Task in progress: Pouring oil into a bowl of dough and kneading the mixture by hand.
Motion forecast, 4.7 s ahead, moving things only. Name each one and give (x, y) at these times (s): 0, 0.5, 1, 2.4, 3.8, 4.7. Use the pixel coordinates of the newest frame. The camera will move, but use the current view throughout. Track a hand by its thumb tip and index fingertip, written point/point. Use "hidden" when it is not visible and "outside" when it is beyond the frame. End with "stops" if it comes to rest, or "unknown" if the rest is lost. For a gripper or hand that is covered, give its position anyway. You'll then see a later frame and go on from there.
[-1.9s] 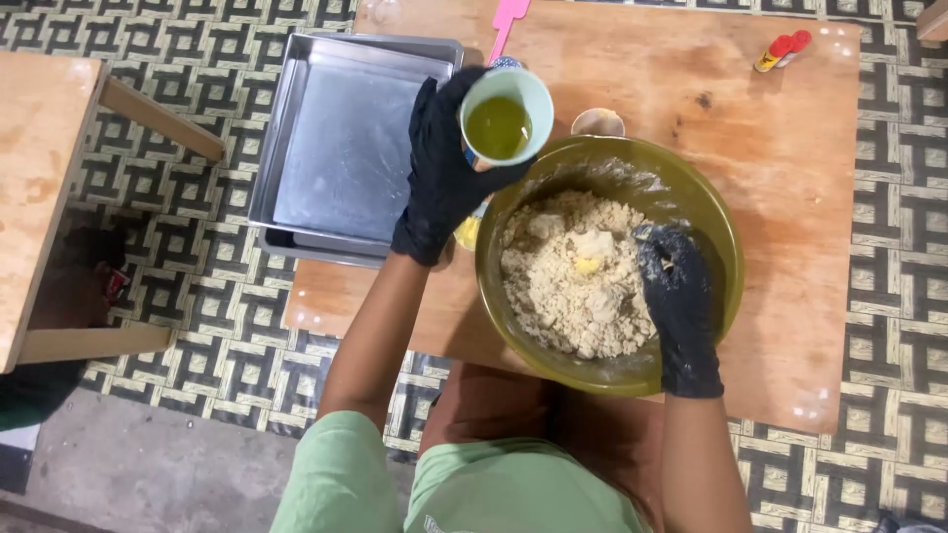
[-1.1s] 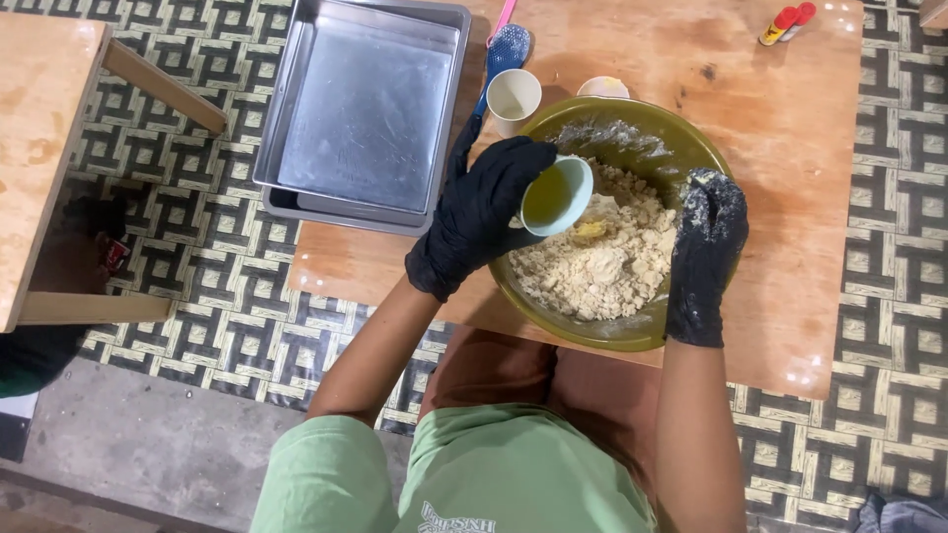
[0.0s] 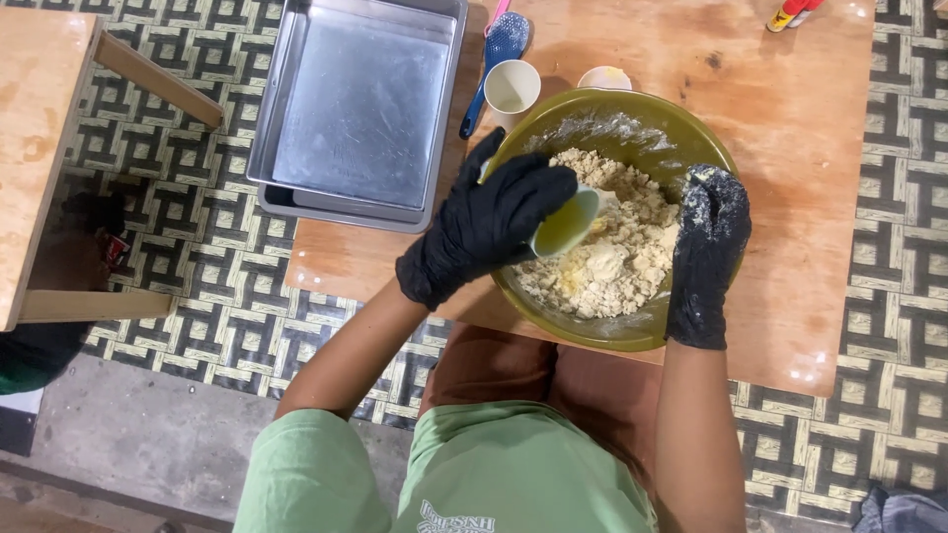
mint green plastic cup: (564, 224) (572, 131) (653, 168) (557, 148) (648, 138) (595, 150)
left hand: (548, 256)/(575, 180) (572, 122)/(583, 83) (643, 141)/(678, 111) (563, 186)/(554, 101) (635, 117)/(667, 77) (575, 141)/(606, 96)
right hand: (694, 182)/(706, 169) (710, 191)/(716, 177) (751, 196)/(762, 182) (742, 194)/(747, 178) stops

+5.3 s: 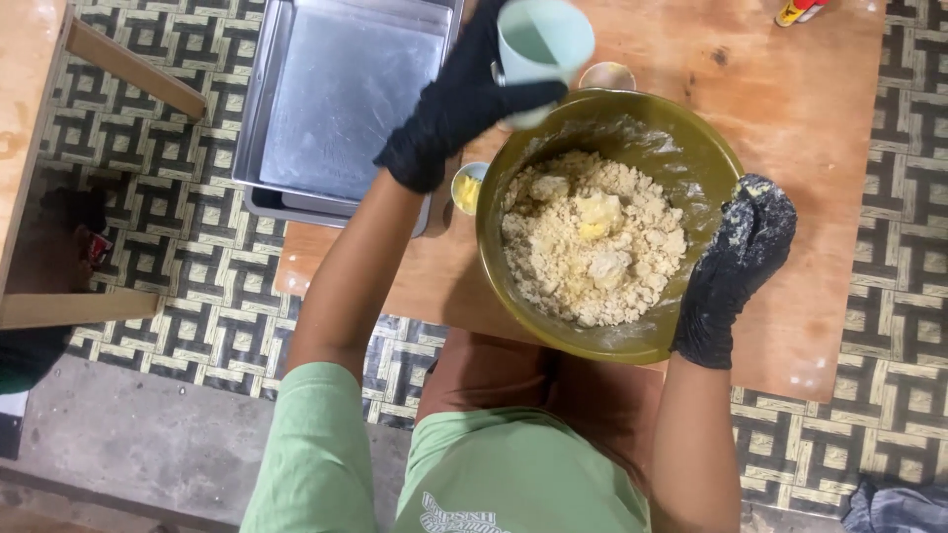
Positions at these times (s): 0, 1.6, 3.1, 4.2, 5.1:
mint green plastic cup: (541, 47) hidden (539, 72) stops
crumbly pale dough: (591, 238) (591, 238) (580, 251) (574, 249) (566, 249)
right hand: (745, 204)/(754, 189) (750, 204)/(752, 191) (595, 238)/(586, 199) (593, 268)/(590, 222) (593, 274)/(574, 194)

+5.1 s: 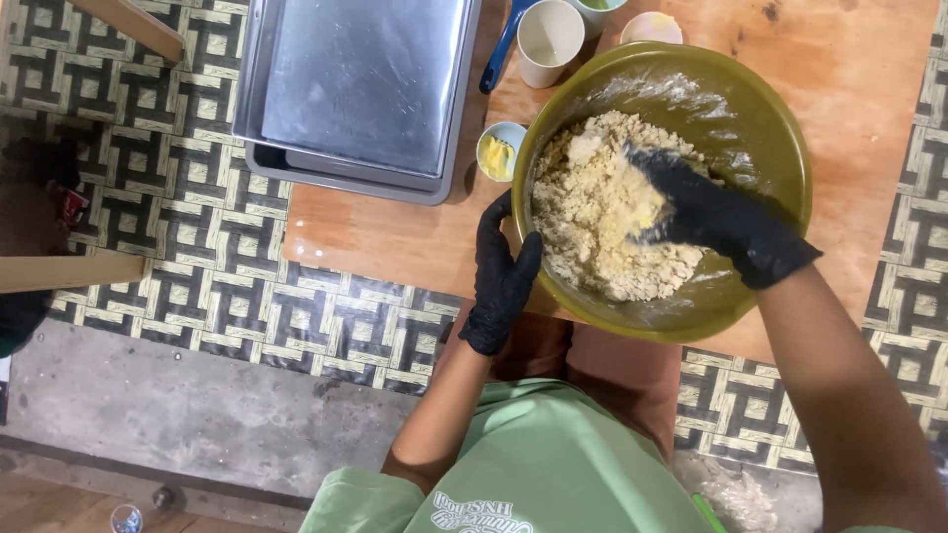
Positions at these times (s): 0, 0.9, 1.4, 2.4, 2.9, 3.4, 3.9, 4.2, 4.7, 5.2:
crumbly pale dough: (613, 206) (631, 190) (618, 208) (633, 194) (617, 206) (617, 203) (628, 191) (619, 203) stops
right hand: (646, 232)/(628, 145) (608, 258)/(583, 217) (593, 230)/(585, 154) (559, 234)/(552, 194) (621, 270)/(602, 176) (619, 236)/(625, 178) (592, 232)/(566, 202) (600, 224)/(605, 171) (616, 205)/(606, 140) (600, 249)/(587, 174)

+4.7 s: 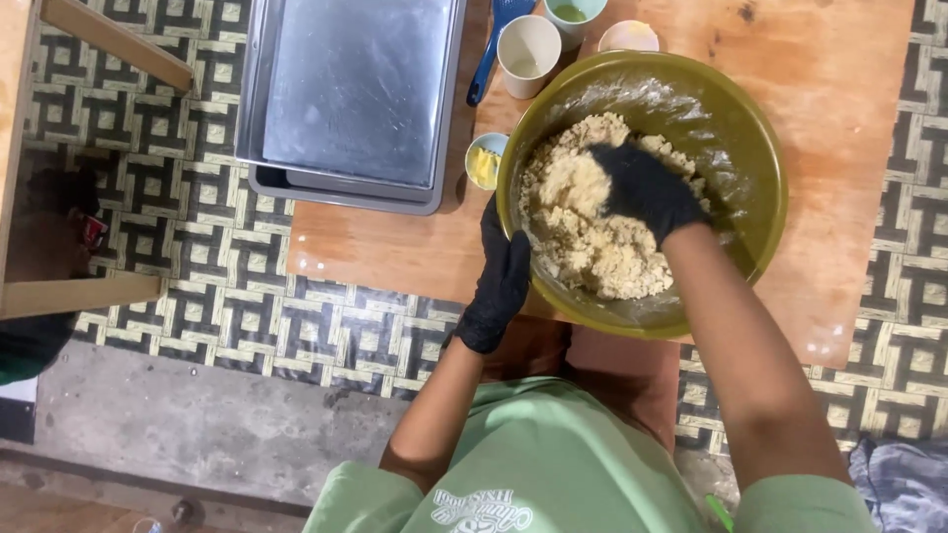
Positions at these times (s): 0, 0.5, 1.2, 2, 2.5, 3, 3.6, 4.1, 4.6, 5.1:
crumbly pale dough: (603, 209) (603, 209) (606, 206) (611, 205) (623, 200) (611, 207) (600, 215) (604, 211) (612, 212) (611, 218)
right hand: (606, 207)/(593, 145) (590, 251)/(575, 179) (625, 223)/(623, 161) (584, 253)/(589, 184) (579, 210)/(564, 172) (638, 233)/(641, 180) (589, 190)/(587, 125) (603, 229)/(626, 178) (586, 207)/(580, 160) (546, 191)/(547, 149)

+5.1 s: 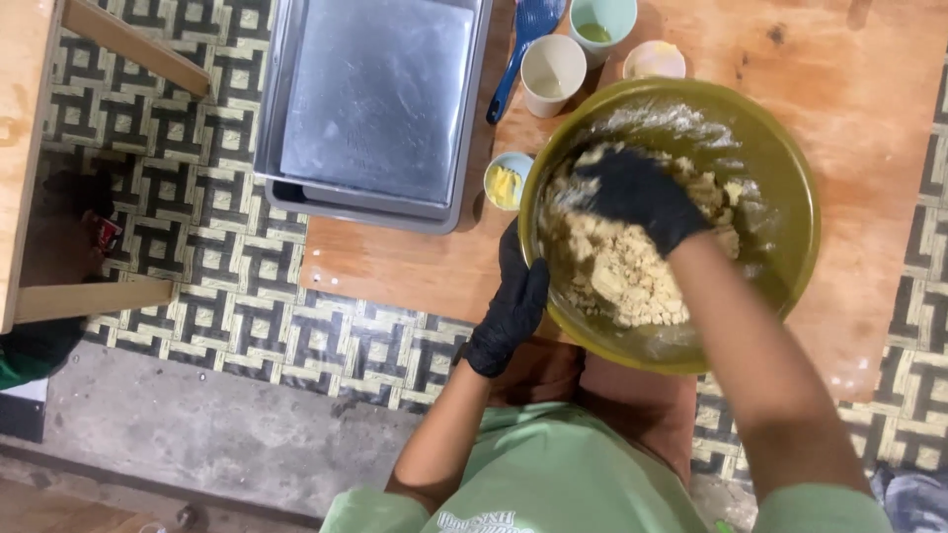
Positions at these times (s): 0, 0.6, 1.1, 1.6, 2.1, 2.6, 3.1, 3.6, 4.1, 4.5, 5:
right hand: (567, 212)/(569, 167) (664, 304)/(617, 269) (598, 215)/(585, 185) (707, 219)/(672, 188) (614, 186)/(594, 147) (622, 274)/(610, 246) (576, 214)/(589, 169) (634, 281)/(596, 244) (654, 245)/(653, 170) (647, 294)/(614, 240) (609, 238)/(608, 189)

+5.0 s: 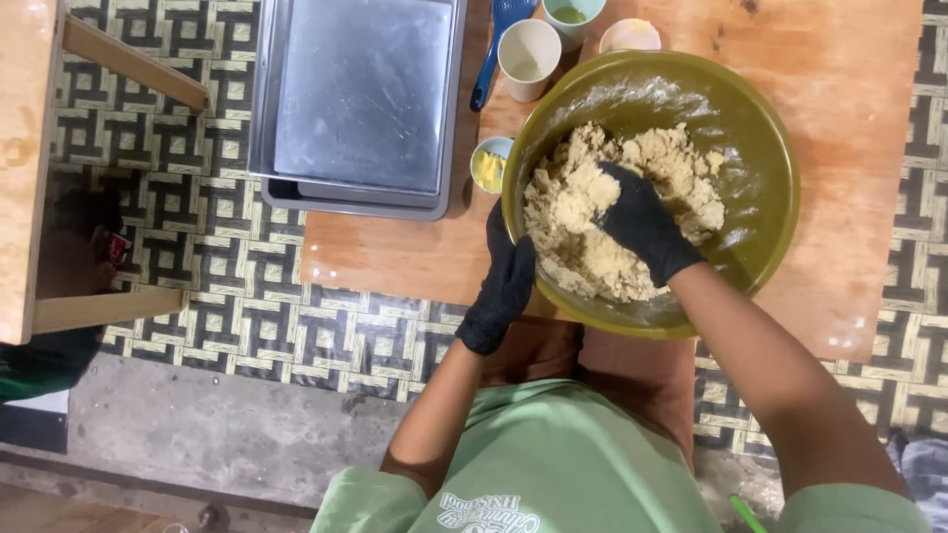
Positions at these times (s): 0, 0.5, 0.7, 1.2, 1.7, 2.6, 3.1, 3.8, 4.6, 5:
crumbly pale dough: (618, 212) (625, 198) (624, 198) (635, 198) (603, 213) (628, 204) (617, 223) (621, 224) (615, 216) (622, 197)
right hand: (598, 214)/(593, 166) (576, 260)/(558, 224) (620, 286)/(586, 273) (567, 222)/(542, 201) (639, 226)/(625, 171) (592, 251)/(555, 234) (579, 203)/(575, 156) (541, 229)/(537, 198) (599, 174)/(579, 139) (613, 275)/(578, 217)

